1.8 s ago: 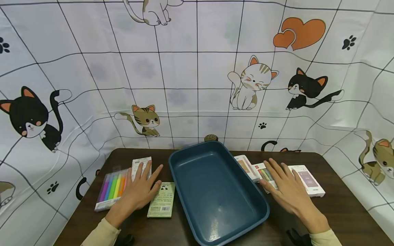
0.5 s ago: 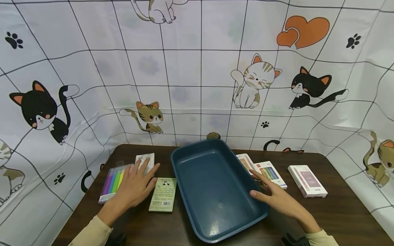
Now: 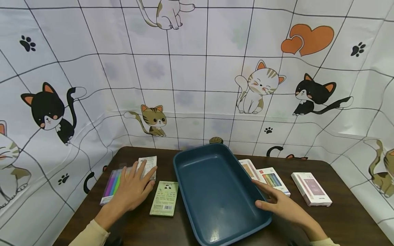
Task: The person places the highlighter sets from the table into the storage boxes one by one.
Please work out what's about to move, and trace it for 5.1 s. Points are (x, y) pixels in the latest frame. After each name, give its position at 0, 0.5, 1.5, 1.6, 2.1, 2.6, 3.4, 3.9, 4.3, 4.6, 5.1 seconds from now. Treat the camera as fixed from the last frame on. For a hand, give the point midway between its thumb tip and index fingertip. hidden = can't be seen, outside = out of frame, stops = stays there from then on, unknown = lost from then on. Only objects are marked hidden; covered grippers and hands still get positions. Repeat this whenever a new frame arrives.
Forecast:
left hand: (153, 174) (144, 174) (127, 170) (126, 170) (120, 172) (118, 178) (116, 185) (118, 188) stops

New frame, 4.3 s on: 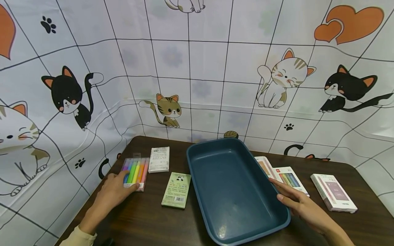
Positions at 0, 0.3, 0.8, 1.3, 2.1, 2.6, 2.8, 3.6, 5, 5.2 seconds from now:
clear pack of rainbow highlighters: (134, 174) (134, 173) (134, 172) (134, 173) (134, 172) (140, 167) (145, 165) (154, 164) (197, 169) (201, 169)
left hand: (131, 177) (131, 176) (133, 175) (133, 176) (133, 173) (140, 169) (144, 167) (151, 167) (192, 172) (195, 172)

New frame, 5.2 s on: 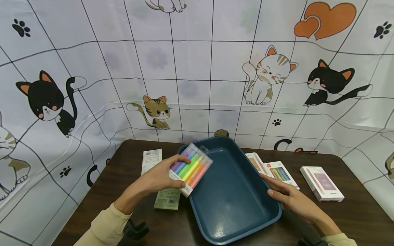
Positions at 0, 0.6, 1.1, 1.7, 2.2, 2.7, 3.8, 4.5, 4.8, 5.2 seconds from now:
clear pack of rainbow highlighters: (191, 169) (208, 181) (224, 187) (229, 197) (235, 195) stops
left hand: (186, 173) (202, 185) (217, 192) (224, 197) (225, 181) (225, 178) (216, 178) unknown

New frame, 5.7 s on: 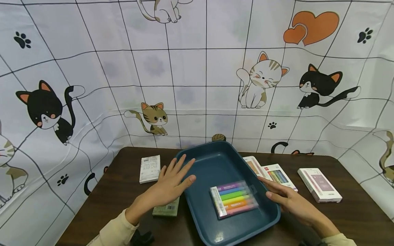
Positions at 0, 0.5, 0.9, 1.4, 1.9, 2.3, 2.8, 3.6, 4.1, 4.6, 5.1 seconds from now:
small white box with printed text: (150, 169) (150, 169) (150, 169) (150, 169) (150, 169) (150, 169) (150, 167) (149, 166) (148, 161) (157, 157) (170, 163)
left hand: (190, 168) (172, 156) (157, 155) (150, 156) (145, 158) (147, 164) (150, 164) (149, 164) (147, 156) (155, 153) (168, 158)

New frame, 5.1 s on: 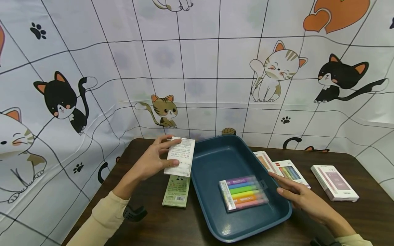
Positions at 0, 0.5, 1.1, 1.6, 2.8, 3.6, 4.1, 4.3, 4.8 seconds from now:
small white box with printed text: (180, 156) (196, 167) (211, 182) (224, 192) (245, 217) stops
left hand: (178, 151) (194, 161) (210, 174) (223, 183) (239, 184) (237, 185) (234, 180) (231, 178) (227, 175)

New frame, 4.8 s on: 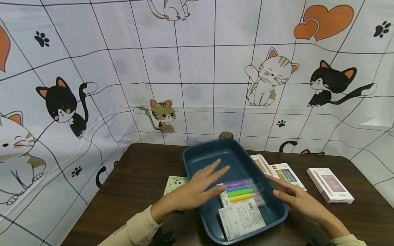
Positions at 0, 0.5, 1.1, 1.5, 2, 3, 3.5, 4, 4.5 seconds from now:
left hand: (223, 176) (213, 174) (195, 170) (183, 170) (176, 174) (172, 185) (171, 184) (167, 176) (167, 174)

